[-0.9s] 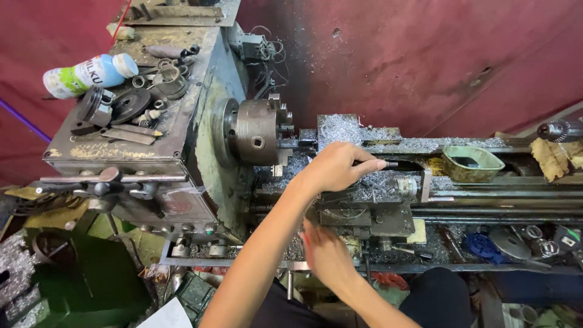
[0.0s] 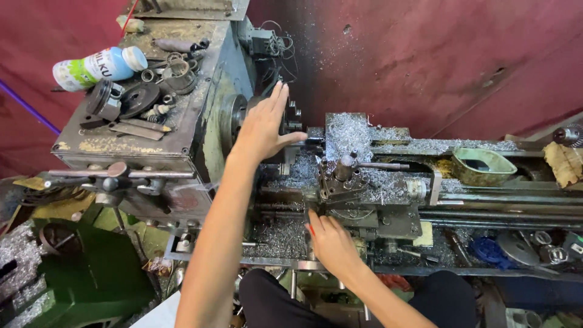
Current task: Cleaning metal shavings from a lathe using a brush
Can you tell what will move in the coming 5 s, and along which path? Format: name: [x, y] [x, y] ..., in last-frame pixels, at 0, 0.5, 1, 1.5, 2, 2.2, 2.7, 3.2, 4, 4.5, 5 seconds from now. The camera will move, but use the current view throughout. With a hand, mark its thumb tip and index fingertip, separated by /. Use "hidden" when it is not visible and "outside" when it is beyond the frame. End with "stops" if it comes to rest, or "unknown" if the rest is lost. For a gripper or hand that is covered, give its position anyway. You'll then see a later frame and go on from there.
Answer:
small brush with red handle: [312, 213] [309, 209] [307, 205] [300, 212] [297, 210] [306, 210] [306, 201] [308, 206] [308, 214] [315, 212] [314, 219]
left hand: [306, 138]/[284, 86] [298, 115]/[288, 87] [295, 114]/[288, 88] stops
right hand: [311, 229]/[309, 212] [306, 228]/[307, 210] [307, 226]/[306, 208] [302, 229]/[297, 221] [296, 230]/[292, 215] [312, 227]/[303, 215] [307, 216]/[303, 198] [306, 224]/[307, 210] [303, 241]/[305, 219] [314, 230]/[313, 210] [310, 242]/[312, 223]

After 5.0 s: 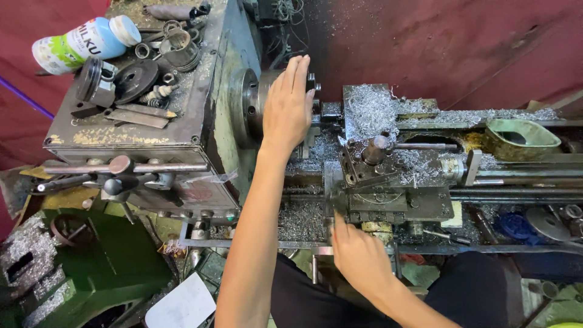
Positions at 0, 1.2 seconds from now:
small brush with red handle: [338, 208] [384, 230]
right hand: [335, 232]/[335, 212] [383, 250]/[386, 228]

